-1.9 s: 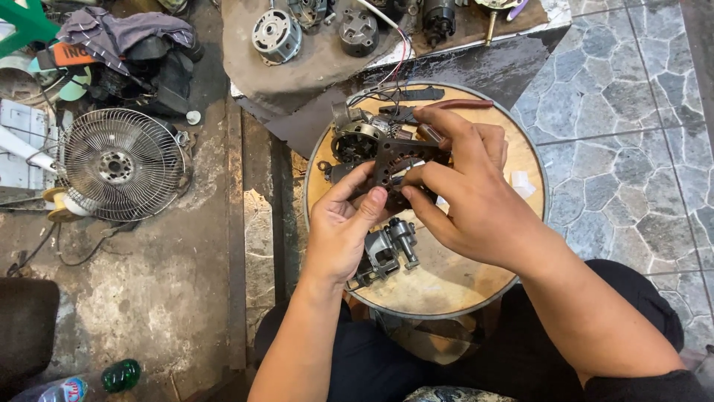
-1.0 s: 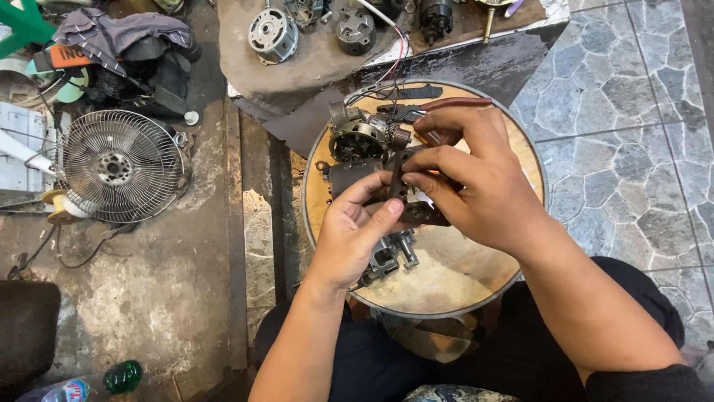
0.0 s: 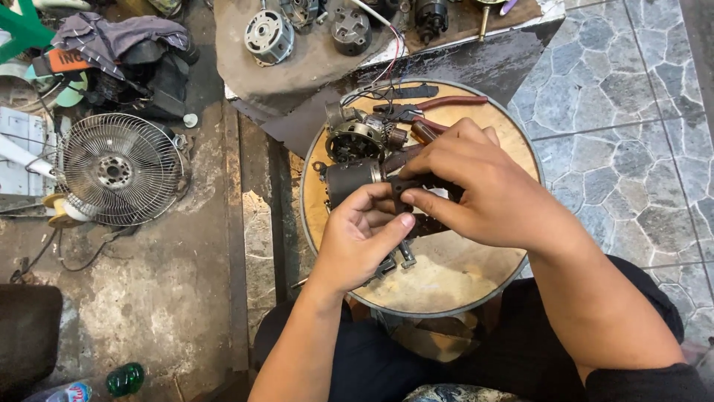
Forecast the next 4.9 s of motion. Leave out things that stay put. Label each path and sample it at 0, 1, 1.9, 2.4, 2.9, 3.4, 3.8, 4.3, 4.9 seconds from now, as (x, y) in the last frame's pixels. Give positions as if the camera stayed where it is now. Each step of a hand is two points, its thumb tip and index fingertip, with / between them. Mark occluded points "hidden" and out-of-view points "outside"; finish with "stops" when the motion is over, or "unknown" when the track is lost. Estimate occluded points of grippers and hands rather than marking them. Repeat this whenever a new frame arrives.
dark square metal stator core: (424, 201) (405, 190) (395, 178) (396, 174) (398, 174) (399, 172) (399, 176) (406, 183) (410, 187)
left hand: (409, 221)/(404, 193) (387, 202)/(383, 180) (377, 198)/(374, 166) (376, 196)/(371, 161) (378, 197)/(370, 163) (378, 196)/(364, 162) (383, 198)/(374, 164) (390, 205)/(381, 169) (394, 209)/(394, 173)
right hand: (406, 201)/(406, 180) (424, 171)/(403, 187) (414, 210)/(388, 182) (415, 201)/(390, 186) (403, 192)/(401, 185) (401, 195)/(395, 192) (400, 198)/(400, 193) (401, 194)/(397, 191) (398, 178)/(406, 139)

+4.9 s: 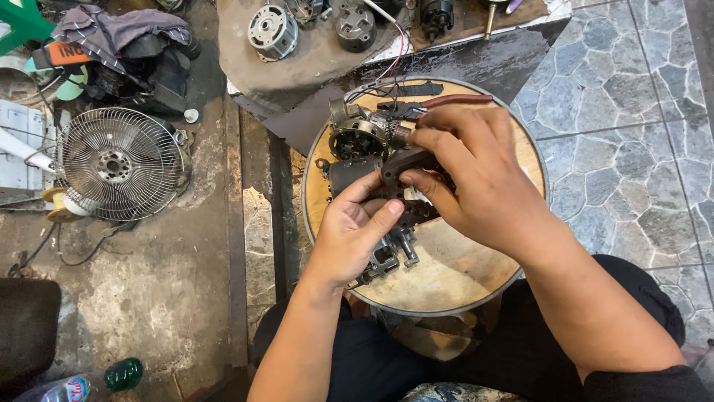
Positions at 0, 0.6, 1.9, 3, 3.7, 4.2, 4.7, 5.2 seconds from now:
dark square metal stator core: (415, 184) (419, 202) (402, 179) (405, 170) (403, 170) (405, 170) (409, 181) (417, 184)
left hand: (399, 207)/(398, 170) (409, 215)/(403, 185) (390, 200)/(381, 170) (390, 198)/(385, 164) (386, 195)/(376, 159) (387, 197)/(379, 162) (397, 207)/(389, 172) (404, 211)/(392, 182)
right hand: (404, 176)/(413, 136) (411, 198)/(407, 171) (413, 188)/(400, 184) (425, 180)/(405, 189) (412, 180)/(418, 172) (403, 200)/(399, 193) (405, 165)/(407, 159) (410, 176)/(423, 162)

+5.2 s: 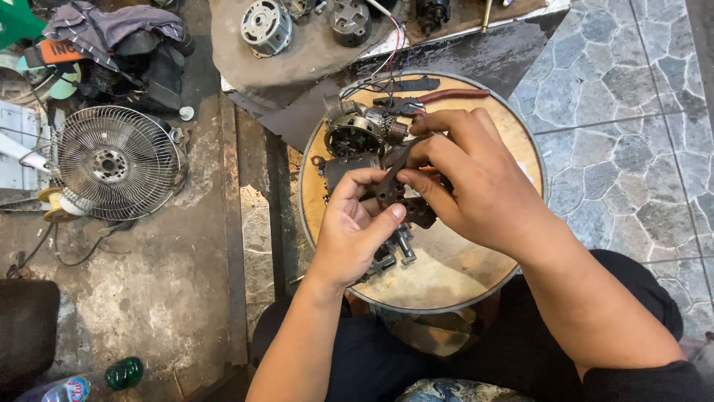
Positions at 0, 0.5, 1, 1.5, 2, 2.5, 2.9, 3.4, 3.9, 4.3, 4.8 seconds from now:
dark square metal stator core: (413, 182) (417, 186) (410, 181) (403, 178) (399, 178) (397, 173) stops
left hand: (400, 209)/(387, 180) (405, 212)/(395, 181) (399, 201)/(389, 177) (384, 198)/(376, 171) (380, 196)/(373, 168) (381, 194)/(375, 163) stops
right hand: (405, 174)/(418, 160) (404, 180)/(421, 167) (403, 178)/(424, 163) (414, 174)/(399, 180) (413, 172)/(391, 174) (427, 174)/(392, 167) (409, 183)/(394, 175) (412, 183)/(400, 187) (412, 184)/(409, 180) (409, 185)/(423, 194) (405, 182)/(406, 174)

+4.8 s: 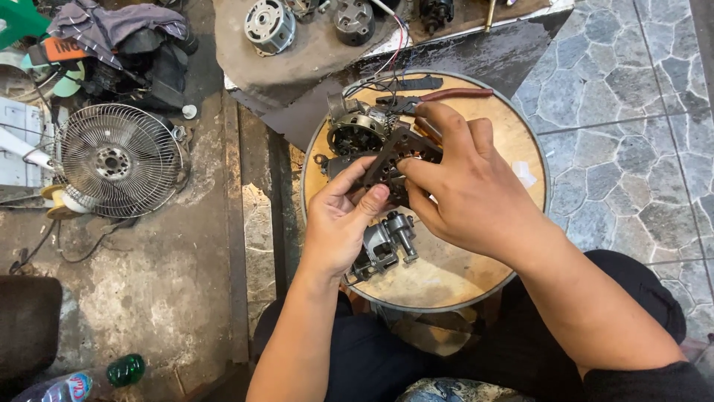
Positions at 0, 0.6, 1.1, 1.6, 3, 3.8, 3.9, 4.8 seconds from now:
dark square metal stator core: (403, 169) (402, 167) (402, 171) (407, 174) (415, 178) (419, 189) (416, 185) (403, 172)
left hand: (384, 191)/(379, 158) (382, 189)/(375, 158) (386, 195)/(382, 163) (388, 197)/(382, 164) (394, 200)/(391, 173) (403, 204)/(397, 181) (402, 201)/(394, 177) (380, 191)/(372, 161)
right hand: (408, 181)/(408, 172) (414, 179)/(428, 172) (404, 182)/(432, 177) (409, 175)/(429, 178) (402, 170)/(414, 124) (401, 186)/(404, 141) (409, 182)/(402, 156) (414, 187)/(388, 170)

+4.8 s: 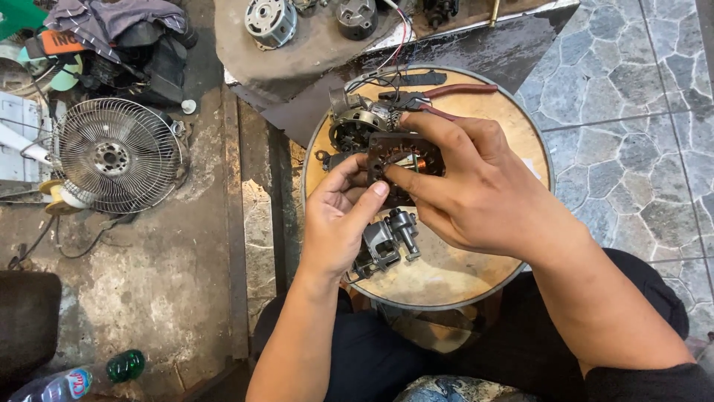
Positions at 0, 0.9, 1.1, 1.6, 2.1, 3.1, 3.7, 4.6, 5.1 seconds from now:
right hand: (418, 184)/(392, 167) (418, 181)/(388, 176) (414, 172)/(405, 182) (415, 179)/(393, 168) (408, 187)/(391, 174) (413, 176)/(407, 180) (413, 174)/(419, 173) (407, 181)/(408, 179) (405, 191)/(401, 188)

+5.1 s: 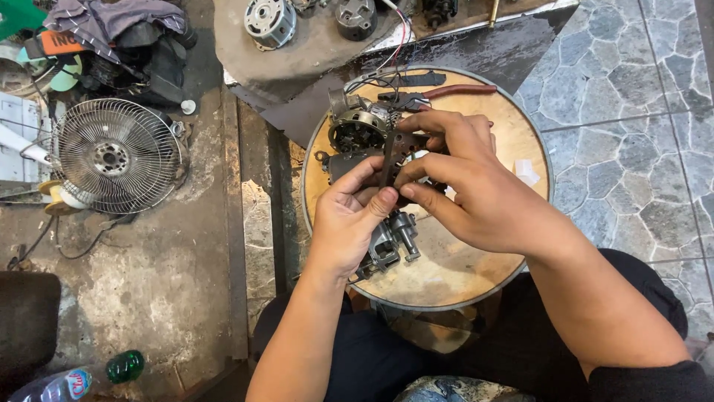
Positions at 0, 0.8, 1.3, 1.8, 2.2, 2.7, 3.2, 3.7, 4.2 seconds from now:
dark square metal stator core: (413, 170) (423, 180) (429, 189) (422, 182) (416, 178) (407, 174) (401, 170) (400, 163) (400, 164)
left hand: (394, 194)/(385, 159) (404, 204)/(400, 169) (409, 212)/(403, 168) (405, 201)/(402, 173) (393, 197)/(391, 165) (385, 191)/(378, 160) (377, 185)/(374, 154) stops
right hand: (404, 191)/(401, 189) (408, 170)/(412, 160) (409, 182)/(405, 154) (414, 181)/(416, 168) (424, 176)/(411, 186) (414, 174)/(399, 177) (414, 188)/(391, 167) (415, 187)/(393, 172) (409, 189)/(395, 181)

